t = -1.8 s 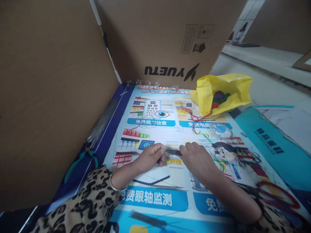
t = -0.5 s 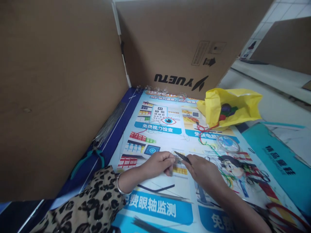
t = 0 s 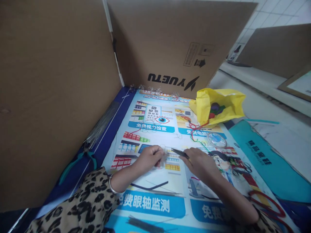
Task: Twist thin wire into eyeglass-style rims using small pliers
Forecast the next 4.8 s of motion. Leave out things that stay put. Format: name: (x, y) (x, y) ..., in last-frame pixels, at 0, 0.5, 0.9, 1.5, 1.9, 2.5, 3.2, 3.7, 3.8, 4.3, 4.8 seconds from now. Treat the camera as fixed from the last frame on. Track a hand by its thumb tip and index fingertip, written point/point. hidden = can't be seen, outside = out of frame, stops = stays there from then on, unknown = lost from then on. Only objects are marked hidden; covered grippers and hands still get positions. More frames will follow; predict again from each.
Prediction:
small yellow-handled needle-nose pliers: (183, 154) (180, 136) (175, 136) (172, 136) (182, 133) (191, 147) (166, 195) (176, 191) (180, 183) (182, 158) (169, 147)
thin wire eyeglass-style rims: (165, 153) (160, 149) (158, 149) (155, 147) (158, 152) (158, 153) (158, 157) (157, 154) (158, 154) (169, 161) (162, 156)
left hand: (165, 151)/(162, 158) (159, 145)/(159, 150) (157, 143)/(158, 147) (155, 142)/(155, 146) (155, 145)/(156, 147) (156, 148)/(156, 147) (157, 149)/(156, 145) (158, 147)/(156, 142) (158, 147)/(157, 141) (164, 163)/(173, 163) (160, 152)/(160, 151)
right hand: (183, 155)/(186, 156) (181, 139)/(182, 138) (180, 137)/(178, 137) (179, 138)/(177, 137) (180, 140)/(179, 141) (190, 150)/(191, 153) (178, 195)/(175, 196) (180, 193)/(181, 196) (181, 191)/(182, 195) (182, 176)/(181, 174) (168, 158)/(167, 157)

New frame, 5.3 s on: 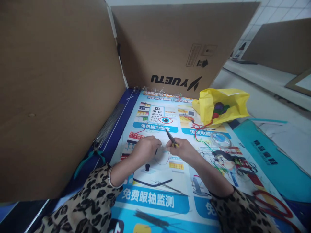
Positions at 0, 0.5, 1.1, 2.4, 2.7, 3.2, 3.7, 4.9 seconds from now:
small yellow-handled needle-nose pliers: (173, 140) (176, 138) (177, 138) (174, 144) (174, 148) (171, 152) stops
left hand: (158, 145)/(160, 148) (163, 143)/(162, 143) (164, 142)/(163, 143) (157, 136)/(156, 141) (157, 135)/(155, 141) (159, 139)/(157, 144) stops
right hand: (168, 149)/(168, 148) (166, 145)/(168, 144) (166, 144)/(168, 144) (169, 147)/(169, 146) (178, 148)/(176, 144) (176, 149)/(173, 146) (176, 149)/(174, 147) (175, 151)/(176, 154)

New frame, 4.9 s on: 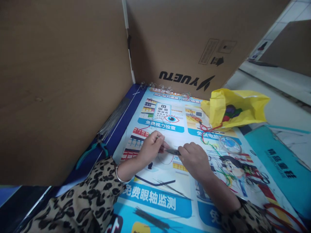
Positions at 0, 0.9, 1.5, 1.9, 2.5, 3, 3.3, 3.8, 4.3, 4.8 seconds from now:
small yellow-handled needle-nose pliers: (176, 152) (181, 151) (183, 146) (180, 149) (177, 153) (172, 154) (173, 155) (174, 154) (175, 155) (182, 149)
left hand: (165, 136)/(163, 140) (166, 139)/(168, 142) (164, 136)/(162, 139) (164, 138)/(161, 141) (165, 139)/(161, 144) (168, 144)/(163, 148) (168, 143)/(162, 148) (168, 142)/(164, 147) (170, 147)/(169, 151) (162, 140)/(160, 145)
right hand: (181, 151)/(181, 154) (182, 152)/(185, 154) (179, 148)/(181, 146) (180, 151)/(180, 149) (181, 151)/(179, 147) (179, 153)/(175, 149) (179, 152)/(176, 149) (177, 153)/(177, 152) (174, 156)/(176, 157) (177, 151)/(180, 152)

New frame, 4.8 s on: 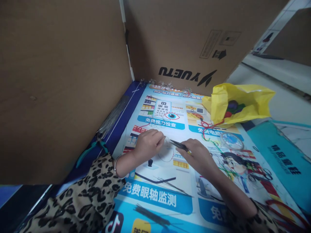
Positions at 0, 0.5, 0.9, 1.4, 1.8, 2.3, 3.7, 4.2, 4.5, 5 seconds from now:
thin wire eyeglass-style rims: (167, 150) (167, 149) (167, 150) (167, 152) (169, 148) stops
left hand: (162, 137)/(160, 143) (164, 140)/(163, 140) (164, 146)/(160, 145) (161, 146)/(160, 148) (162, 143)/(162, 145) (167, 143)/(164, 142) (171, 144)/(167, 143) stops
right hand: (178, 148)/(181, 149) (184, 146)/(187, 148) (187, 148)/(190, 149) (187, 149)/(190, 150) (187, 149)/(190, 151) (186, 148)/(189, 150) (186, 148)/(189, 149) (183, 150)/(187, 153) (182, 150)/(187, 153) (185, 149)/(188, 152)

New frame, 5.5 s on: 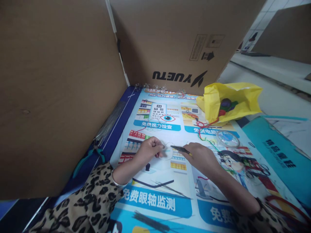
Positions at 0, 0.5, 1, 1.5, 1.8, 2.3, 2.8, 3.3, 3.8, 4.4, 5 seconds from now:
small yellow-handled needle-nose pliers: (183, 150) (182, 149) (183, 149) (186, 146) (180, 150) (177, 151) (177, 153) stops
left hand: (165, 146)/(161, 147) (167, 148)/(162, 148) (166, 149)/(162, 149) (163, 144)/(158, 144) (164, 145)/(159, 145) (166, 149)/(162, 149) (166, 150)/(163, 149) (165, 152)/(162, 149) stops
right hand: (181, 151)/(185, 153) (183, 151)/(185, 151) (181, 151)/(185, 152) (185, 147)/(184, 145) (183, 150)/(182, 148) (183, 149)/(181, 146) (183, 150)/(180, 147) (182, 151)/(180, 149) (183, 151)/(182, 153) (181, 152)/(182, 155) (182, 153)/(183, 156)

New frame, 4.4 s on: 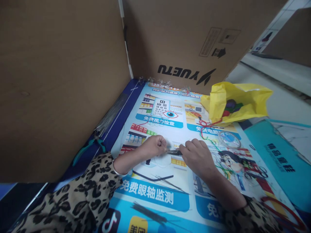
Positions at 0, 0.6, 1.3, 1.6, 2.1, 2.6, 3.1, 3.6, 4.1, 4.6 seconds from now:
small yellow-handled needle-nose pliers: (177, 152) (178, 152) (181, 150) (182, 149) (184, 152) (183, 150) (185, 151) (182, 150) stops
left hand: (167, 150)/(164, 147) (167, 149)/(164, 147) (171, 147)/(169, 151) (169, 146)/(167, 151) (168, 144)/(167, 149) (170, 146)/(167, 152) (170, 146)/(168, 153) (171, 150)/(169, 155) (172, 148)/(169, 153) (174, 148)/(169, 153)
right hand: (183, 149)/(184, 152) (184, 150)/(184, 153) (180, 152)/(180, 152) (182, 150)/(180, 149) (186, 149)/(183, 147) (186, 149)/(183, 147) (189, 147)/(186, 144) (187, 149)/(183, 147) stops

